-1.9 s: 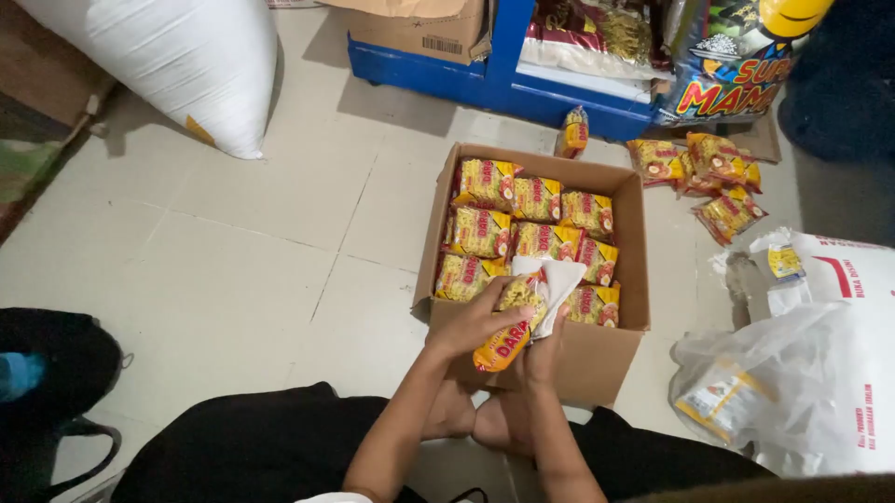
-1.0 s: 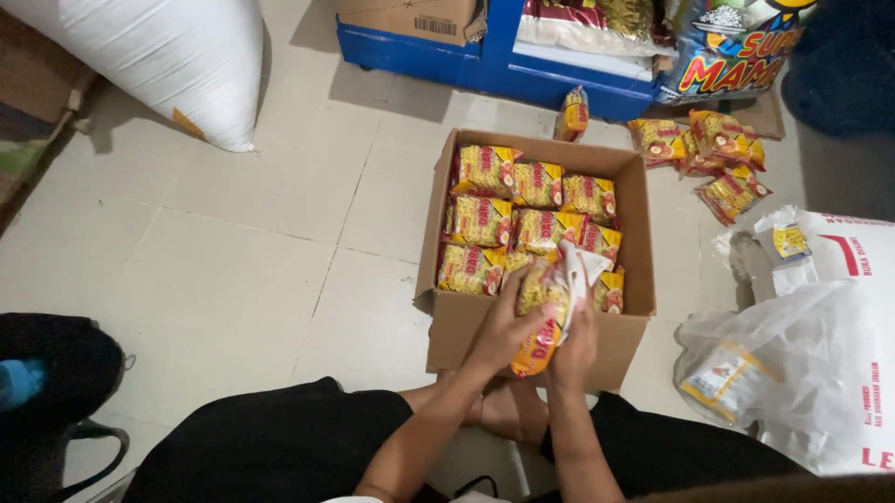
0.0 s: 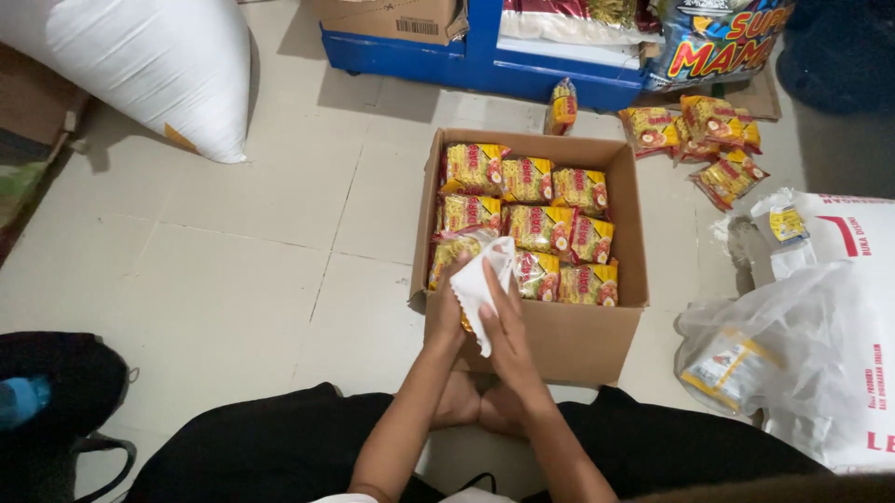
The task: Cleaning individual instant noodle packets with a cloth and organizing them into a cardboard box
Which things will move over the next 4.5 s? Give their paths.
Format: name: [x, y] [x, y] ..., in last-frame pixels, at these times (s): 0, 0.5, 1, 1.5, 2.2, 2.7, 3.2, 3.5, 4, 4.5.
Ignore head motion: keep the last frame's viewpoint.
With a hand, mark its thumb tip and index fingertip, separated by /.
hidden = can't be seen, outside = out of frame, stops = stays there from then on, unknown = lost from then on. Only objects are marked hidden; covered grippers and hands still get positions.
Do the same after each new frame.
yellow instant noodle packet: [468, 279] [506, 302] [501, 300] [498, 270] [467, 322] [474, 353] [433, 318] [463, 352] [436, 329] [474, 354]
white cloth: [482, 284] [536, 276] [535, 273] [527, 252] [492, 281] [497, 313] [460, 330] [473, 331] [471, 328] [500, 309]
left hand: [467, 259]/[471, 263] [516, 268]/[492, 268] [536, 257]/[505, 258] [503, 240]/[512, 253] [462, 267]/[473, 266] [481, 326]/[491, 332] [419, 292]/[450, 283] [468, 319]/[486, 323] [436, 299]/[462, 289] [484, 319]/[502, 317]
right hand: [485, 304]/[486, 261] [537, 284]/[539, 243] [537, 284]/[540, 242] [524, 260]/[529, 228] [486, 307]/[478, 269] [491, 343]/[495, 290] [450, 372]/[456, 320] [475, 362]/[473, 314] [469, 358]/[466, 324] [501, 328]/[498, 291]

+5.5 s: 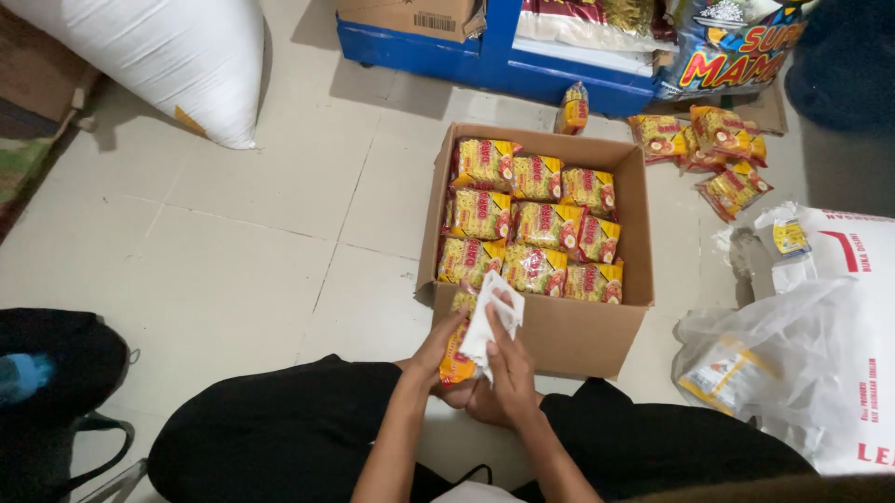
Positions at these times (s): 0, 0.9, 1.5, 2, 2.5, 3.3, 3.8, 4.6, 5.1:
yellow instant noodle packet: [460, 340] [460, 336] [454, 357] [452, 322] [538, 295] stops
white cloth: [492, 316] [486, 326] [497, 332] [484, 322] [576, 309] stops
left hand: [470, 307]/[491, 309] [469, 309]/[476, 290] [465, 330]/[484, 325] [428, 292]/[465, 284] [438, 323]/[385, 262] [421, 323]/[396, 340] [416, 330]/[387, 337] [398, 307]/[382, 337] [400, 309]/[382, 335]
right hand: [490, 347]/[490, 310] [486, 359]/[489, 315] [492, 366]/[499, 322] [457, 378]/[482, 312] [543, 325]/[561, 306] [540, 318]/[558, 302] stops

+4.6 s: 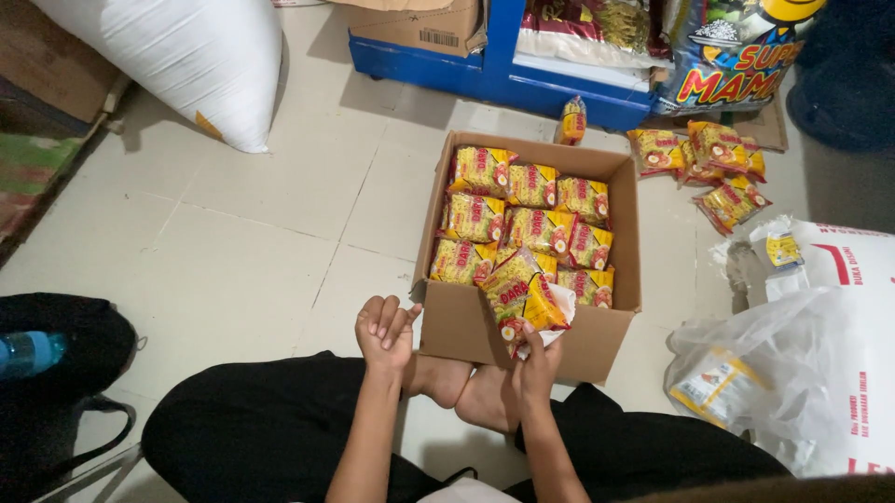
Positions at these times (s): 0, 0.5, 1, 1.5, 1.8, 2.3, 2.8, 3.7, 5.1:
left hand: [387, 303]/[370, 331] [389, 305]/[370, 329] [389, 306]/[370, 330] [387, 305]/[368, 330] [387, 304]/[367, 329] [384, 304]/[365, 329] [384, 305]/[365, 330] [336, 298]/[381, 330] [350, 292]/[402, 278]

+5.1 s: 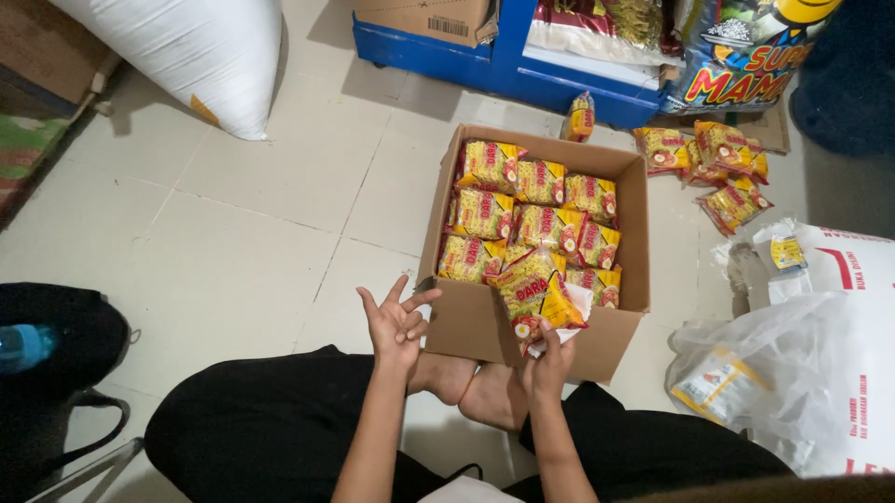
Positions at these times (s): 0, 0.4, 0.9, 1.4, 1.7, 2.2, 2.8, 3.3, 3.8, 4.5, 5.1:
yellow instant noodle packet: [537, 292] [537, 292] [537, 292] [536, 291] [538, 292] [537, 294] [571, 293] [600, 295] [605, 297] [606, 296] [481, 313]
white cloth: [576, 305] [576, 304] [576, 305] [576, 303] [577, 303] [576, 305] [566, 334] [591, 338] [593, 340] [595, 340] [493, 366]
left hand: [356, 288]/[408, 274] [362, 284]/[407, 274] [344, 282]/[357, 281] [374, 284]/[371, 270] [364, 284]/[361, 270] [371, 284]/[371, 272] [402, 282]/[348, 264] [395, 308]/[335, 256] [390, 298]/[385, 324] [380, 292]/[376, 327] [478, 311]/[493, 341]
right hand: [546, 316]/[557, 305] [546, 314]/[556, 304] [547, 315]/[554, 306] [546, 315]/[556, 303] [547, 314]/[557, 303] [547, 316]/[555, 305] [595, 315]/[594, 302] [622, 323]/[622, 305] [627, 325]/[629, 308] [629, 324]/[629, 307] [523, 313]/[495, 321]

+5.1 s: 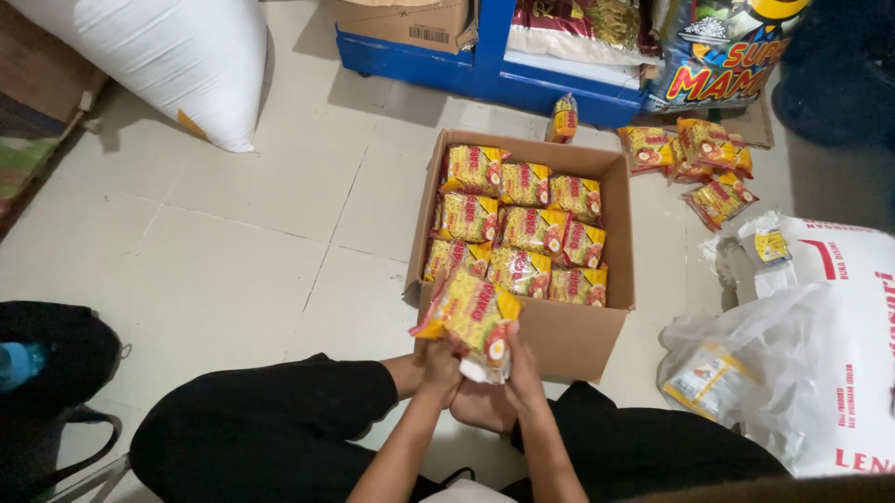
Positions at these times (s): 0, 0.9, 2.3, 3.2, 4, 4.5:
yellow instant noodle packet: [468, 316] [473, 364] [439, 391] [527, 347] [504, 288] [488, 271]
white cloth: [482, 369] [508, 307] [446, 344] [562, 302] [490, 317] [552, 299]
left hand: [464, 314]/[480, 343] [455, 317]/[491, 308] [430, 318]/[453, 327] [525, 301]/[523, 262] [474, 290]/[487, 286] [440, 241]/[479, 240]
right hand: [510, 314]/[484, 324] [500, 333]/[496, 295] [441, 364]/[442, 318] [542, 309]/[539, 316] [478, 339]/[474, 302] [529, 328]/[553, 286]

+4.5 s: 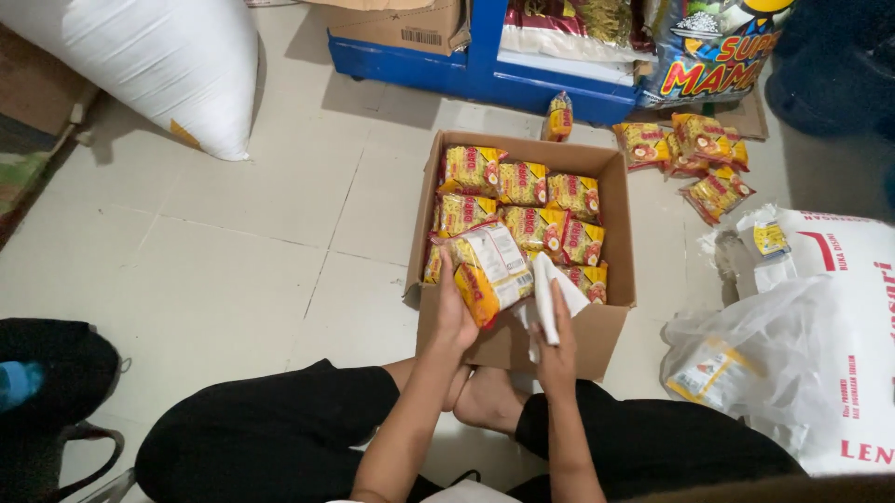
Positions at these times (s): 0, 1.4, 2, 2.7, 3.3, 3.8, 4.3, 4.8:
yellow instant noodle packet: [489, 270] [564, 158] [528, 176] stops
white cloth: [554, 295] [598, 167] [610, 213] [593, 235] [690, 275] [739, 248] [680, 186] [643, 148]
left hand: [440, 241]/[479, 238] [474, 271]/[470, 269] [474, 271]/[469, 271] [473, 269]/[468, 272] [466, 269]/[465, 267] [458, 222]/[472, 229] [515, 217]/[520, 222] [523, 217]/[525, 226]
right hand: [532, 325]/[555, 282] [583, 161]/[589, 178] [604, 189]/[619, 207] [595, 215]/[592, 210] [715, 249]/[712, 245] [813, 236]/[785, 223] unknown

